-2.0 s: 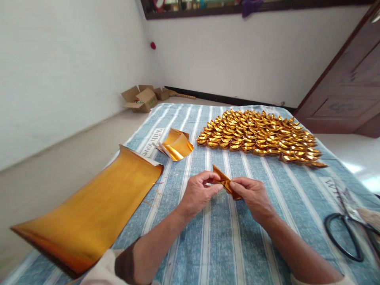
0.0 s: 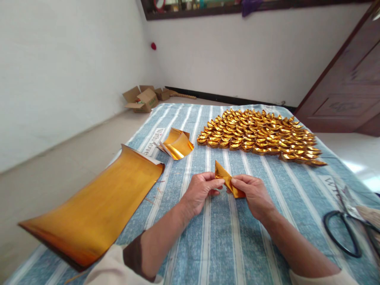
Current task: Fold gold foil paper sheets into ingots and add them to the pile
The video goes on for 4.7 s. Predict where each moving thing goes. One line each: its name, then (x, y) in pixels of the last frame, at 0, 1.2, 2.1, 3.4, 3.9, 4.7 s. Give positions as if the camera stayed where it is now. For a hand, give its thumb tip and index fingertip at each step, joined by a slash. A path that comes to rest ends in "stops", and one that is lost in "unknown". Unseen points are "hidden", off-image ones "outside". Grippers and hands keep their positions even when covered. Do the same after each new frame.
folded gold foil paper: (228, 181) (226, 184) (226, 184) (225, 195) (226, 204) (228, 190)
left hand: (226, 181)/(225, 180) (227, 181)/(224, 184) (226, 182)/(222, 184) (223, 186)/(220, 181) (228, 206)/(225, 207) (230, 190)/(230, 192)
right hand: (230, 179)/(228, 183) (227, 181)/(226, 185) (227, 182)/(226, 186) (227, 192)/(227, 198) (231, 199)/(227, 207) (232, 180)/(233, 163)

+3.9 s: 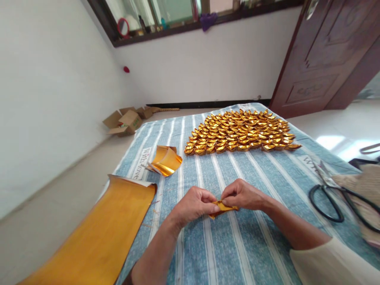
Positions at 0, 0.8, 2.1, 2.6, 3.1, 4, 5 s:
folded gold foil paper: (221, 208) (221, 195) (225, 195) (224, 189) (223, 186) (223, 187) (221, 194)
left hand: (222, 210)/(220, 212) (223, 193)/(224, 196) (225, 204)/(222, 191) (224, 198)/(221, 193) (218, 193)/(222, 196) (218, 193)/(221, 194) (214, 198)/(219, 200)
right hand: (226, 202)/(224, 211) (223, 184)/(222, 166) (227, 184)/(223, 167) (226, 182)/(224, 165) (227, 186)/(227, 178) (226, 185)/(229, 179) (224, 189)/(220, 174)

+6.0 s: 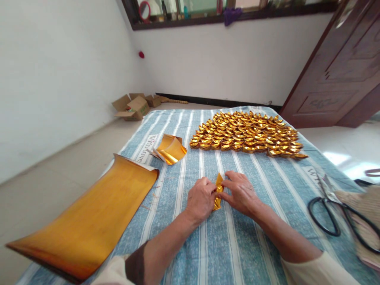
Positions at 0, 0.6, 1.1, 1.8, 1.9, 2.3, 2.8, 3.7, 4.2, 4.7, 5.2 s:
left hand: (216, 191)/(218, 194) (215, 195)/(217, 196) (216, 197)/(216, 196) (211, 217)/(217, 194) (212, 217)/(217, 193) (216, 211)/(216, 189) (219, 208)/(217, 187) (214, 198)/(218, 188) (213, 196)/(218, 188) (213, 195)/(217, 189) (216, 195)/(219, 188)
right hand: (219, 193)/(221, 189) (217, 199)/(221, 188) (217, 201)/(221, 188) (218, 205)/(221, 189) (218, 205)/(221, 189) (220, 199)/(220, 183) (223, 195)/(218, 195) (219, 202)/(218, 203) (216, 201)/(215, 203) stops

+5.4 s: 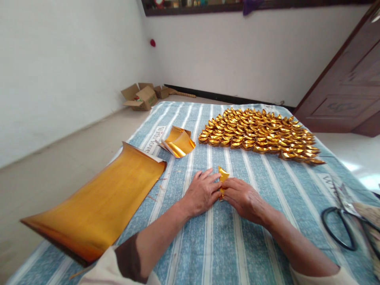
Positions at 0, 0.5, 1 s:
right hand: (224, 196)/(219, 200) (225, 192)/(220, 197) (228, 196)/(228, 198)

